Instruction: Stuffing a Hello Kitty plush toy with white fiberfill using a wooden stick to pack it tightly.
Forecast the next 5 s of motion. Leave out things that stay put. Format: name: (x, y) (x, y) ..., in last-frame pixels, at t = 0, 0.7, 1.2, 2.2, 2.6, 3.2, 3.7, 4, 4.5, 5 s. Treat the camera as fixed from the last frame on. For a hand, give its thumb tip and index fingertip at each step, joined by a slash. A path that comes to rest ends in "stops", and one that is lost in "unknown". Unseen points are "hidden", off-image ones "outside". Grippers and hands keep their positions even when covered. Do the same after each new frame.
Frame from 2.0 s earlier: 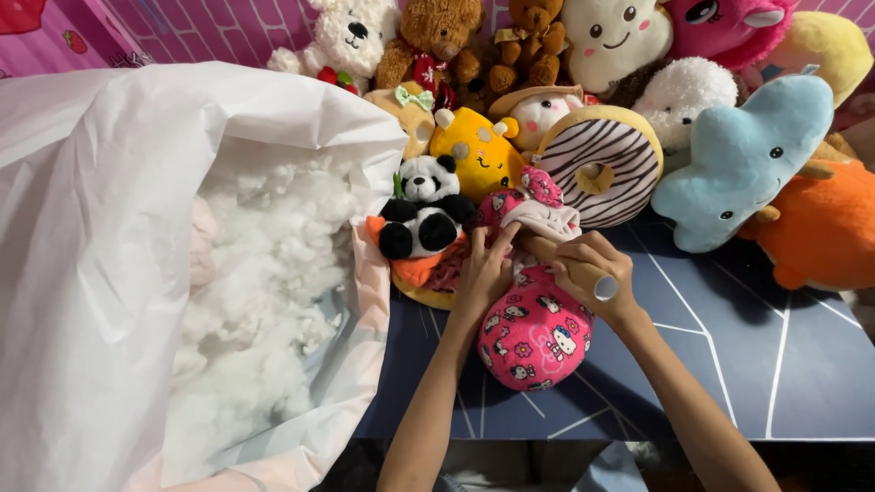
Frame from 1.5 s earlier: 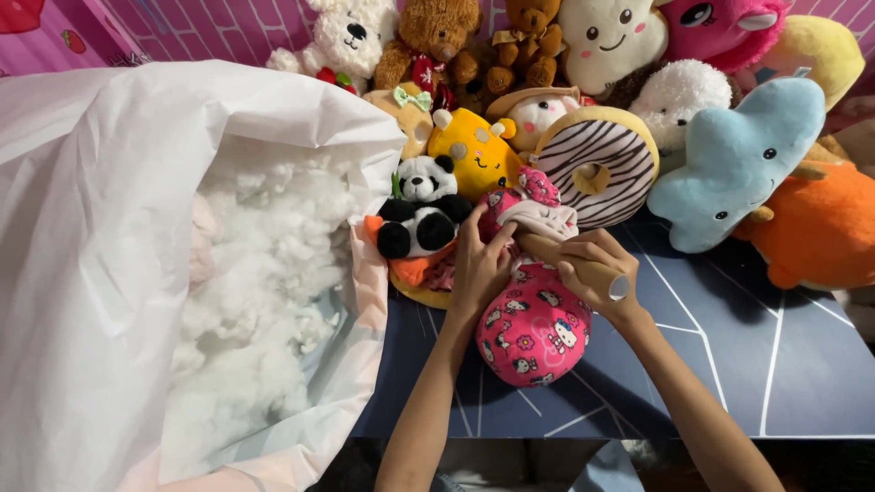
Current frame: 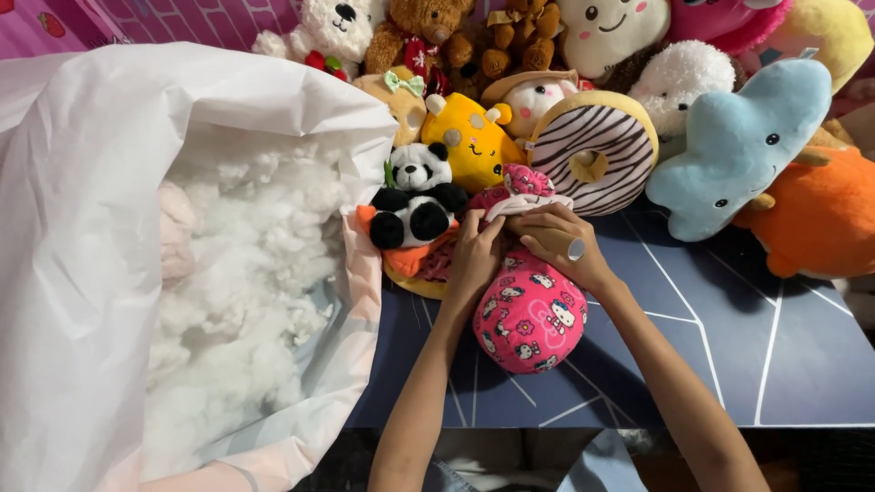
brown tube-shaped stick: (551, 239) (568, 248) (582, 246) (613, 250) stops
left hand: (498, 234)/(503, 219) (499, 242)/(511, 218) (502, 244)/(516, 219) (458, 225)/(472, 198) (338, 352)/(314, 293) (278, 429)/(242, 384) (292, 435)/(250, 379) (299, 429)/(260, 377) (307, 425)/(266, 376) (308, 423)/(267, 377)
right hand: (524, 233)/(521, 224) (541, 239)/(542, 230) (557, 239)/(558, 238) (653, 264)/(630, 230) (671, 247)/(658, 223) (299, 351)/(292, 290) (314, 281)/(324, 258) (251, 261)/(253, 181) (331, 255)/(312, 243) (318, 217)/(328, 152)

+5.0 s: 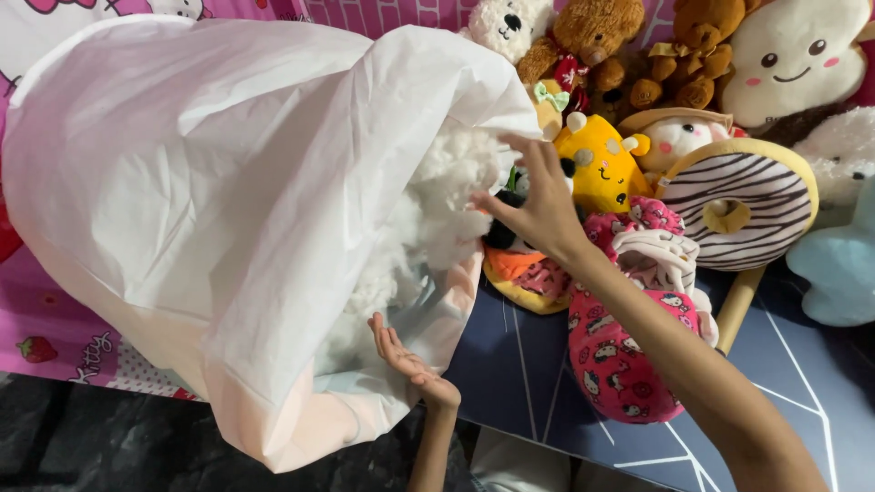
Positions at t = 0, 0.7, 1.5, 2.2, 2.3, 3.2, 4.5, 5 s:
pink Hello Kitty plush toy: (648, 298) (648, 298) (648, 298) (644, 333) (646, 334) (645, 326) (641, 320) (647, 319)
clump of white fiberfill: hidden (426, 252) (543, 267) (671, 270) (652, 275) (641, 270) (628, 260) (640, 262)
left hand: (413, 380)/(381, 330) (423, 374)/(387, 328) (440, 366)/(409, 315) (618, 271)/(603, 245) (621, 267)/(616, 255) (611, 278)/(622, 262) (612, 272)/(629, 233) (620, 273)/(611, 255)
right hand: (472, 196)/(496, 140) (455, 263)/(434, 252) (567, 287)/(577, 286) (687, 319)/(691, 290) (697, 311)/(674, 285) (630, 298)/(646, 245) (646, 262)/(656, 245) (675, 289)/(664, 265)

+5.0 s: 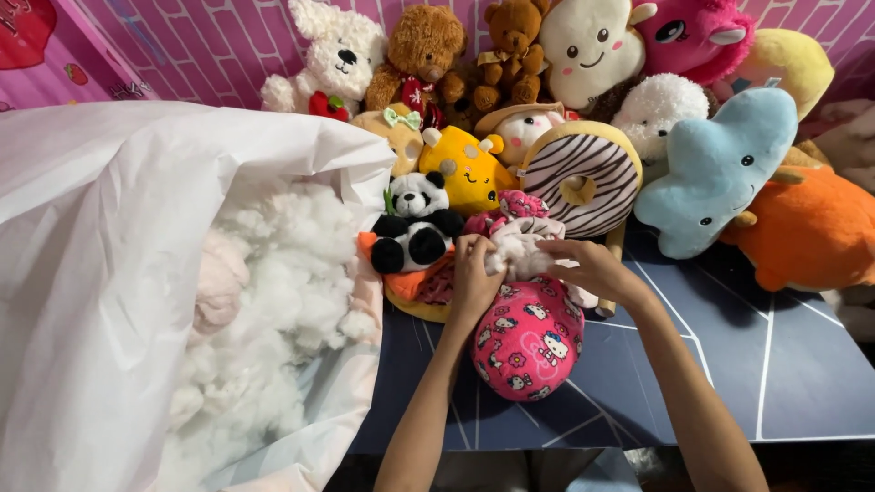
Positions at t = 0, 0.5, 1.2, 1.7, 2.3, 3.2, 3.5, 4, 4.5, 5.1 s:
brown tube-shaped stick: (614, 250) (614, 250) (614, 250) (614, 250) (614, 250) (614, 250) (614, 250) (612, 258) (634, 269) (568, 274)
left hand: (506, 266)/(492, 253) (506, 274)/(487, 240) (508, 272)/(513, 230) (507, 273)/(506, 254) (519, 280)/(519, 266) (515, 269)/(515, 247) (510, 276)/(513, 221) (491, 280)/(483, 219) (487, 270)/(484, 225) (507, 280)/(490, 222)
right hand: (549, 270)/(536, 250) (525, 267)/(536, 240) (550, 273)/(551, 252) (543, 279)/(536, 247) (544, 254)/(546, 241) (548, 255)/(541, 239) (559, 260)/(555, 238) (598, 300)/(600, 278) (668, 259)/(678, 259) (565, 272)/(566, 274)

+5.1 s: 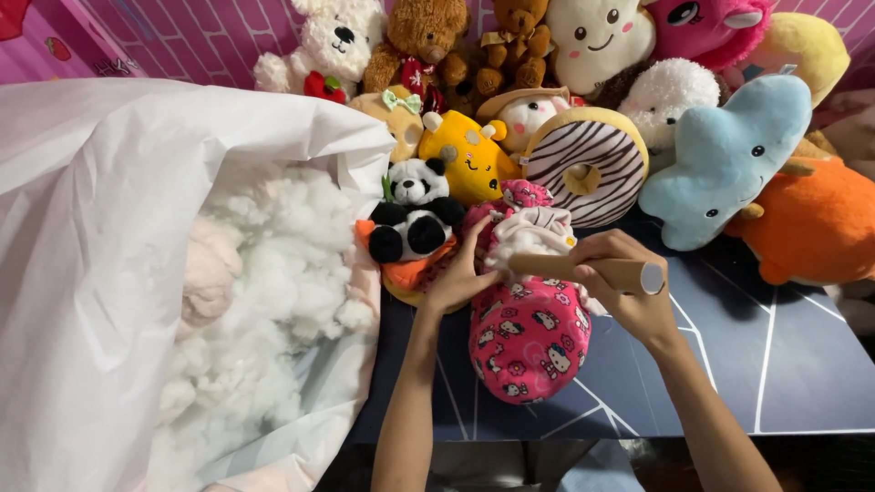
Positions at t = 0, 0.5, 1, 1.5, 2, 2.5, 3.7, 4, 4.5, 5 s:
brown tube-shaped stick: (585, 271) (561, 288) (558, 293) (587, 298) (600, 294) (612, 304) (595, 291) (640, 289) (660, 335) (649, 311)
left hand: (510, 271)/(494, 210) (506, 291)/(493, 220) (500, 277)/(494, 224) (507, 261)/(493, 235) (513, 268)/(511, 236) (519, 254)/(505, 238) (501, 244)/(506, 234) (499, 248)/(506, 226) (511, 238)/(535, 208) (535, 243)/(543, 216)
right hand: (573, 265)/(574, 266) (552, 281)/(552, 295) (527, 284)/(527, 282) (545, 281)/(545, 283) (550, 283)/(548, 275) (549, 284)/(550, 285) (530, 265)/(525, 255) (635, 270)/(621, 266) (582, 305)/(577, 302) (579, 295)/(575, 290)

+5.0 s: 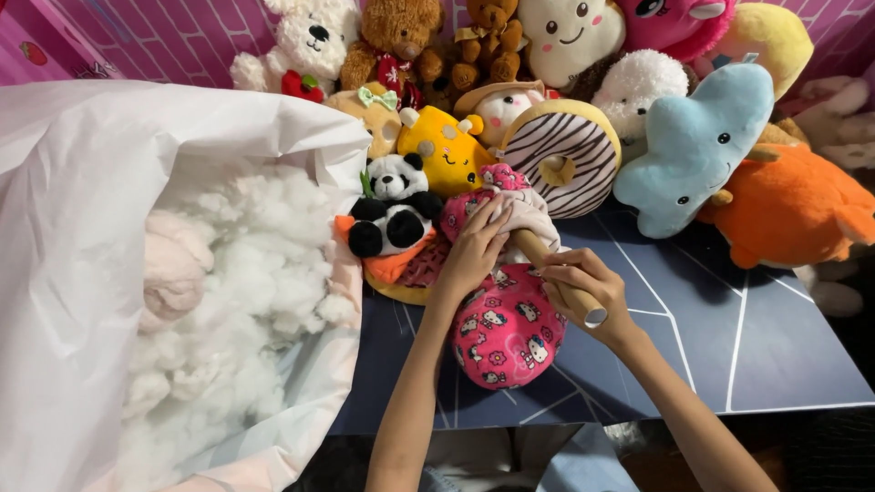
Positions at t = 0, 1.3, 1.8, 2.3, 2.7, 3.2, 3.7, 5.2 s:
brown tube-shaped stick: (559, 275) (570, 272) (578, 264) (574, 274) (573, 284) (548, 278) (589, 245) (555, 239)
left hand: (507, 232)/(514, 205) (525, 286)/(506, 242) (529, 281)/(505, 236) (514, 243)/(503, 236) (518, 213)/(530, 197) (519, 239)/(541, 209) (501, 256)/(524, 242) (486, 255)/(477, 236)
right hand: (545, 279)/(540, 274) (548, 268)/(547, 264) (572, 257)/(568, 255) (559, 268)/(557, 266) (560, 286)/(556, 278) (525, 260)/(524, 247) (572, 231)/(574, 230) (540, 237)/(525, 218)

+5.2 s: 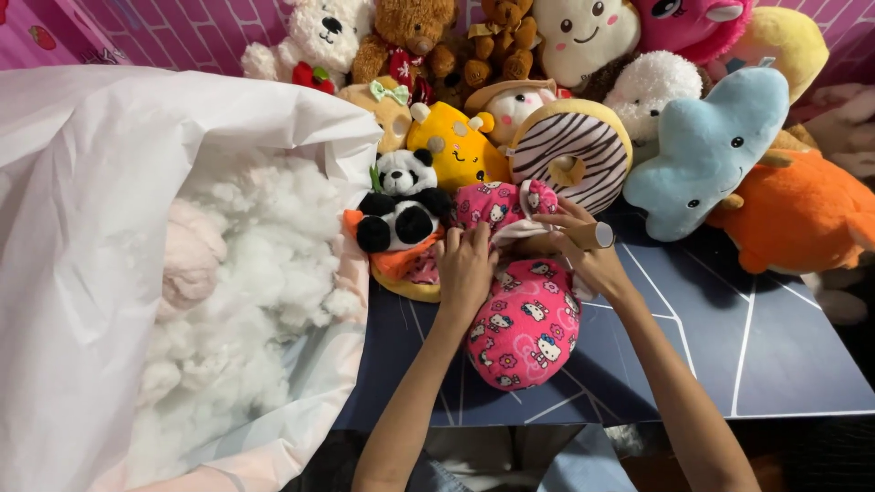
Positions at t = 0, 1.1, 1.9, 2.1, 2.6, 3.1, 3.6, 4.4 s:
brown tube-shaped stick: (567, 241) (563, 272) (567, 253) (554, 258) (574, 258) (537, 254) (562, 273) (547, 261)
left hand: (495, 254)/(487, 235) (465, 250)/(463, 211) (485, 239)/(473, 237) (480, 239)/(469, 234) (479, 241)/(482, 223) (485, 238)/(495, 227) (502, 238)/(507, 231) (483, 240)/(501, 221)
right hand: (552, 238)/(537, 218) (532, 264)/(528, 256) (544, 247)/(540, 240) (537, 250)/(533, 250) (562, 249)/(559, 246) (504, 246)/(502, 234) (533, 268)/(535, 259) (522, 256)/(522, 254)

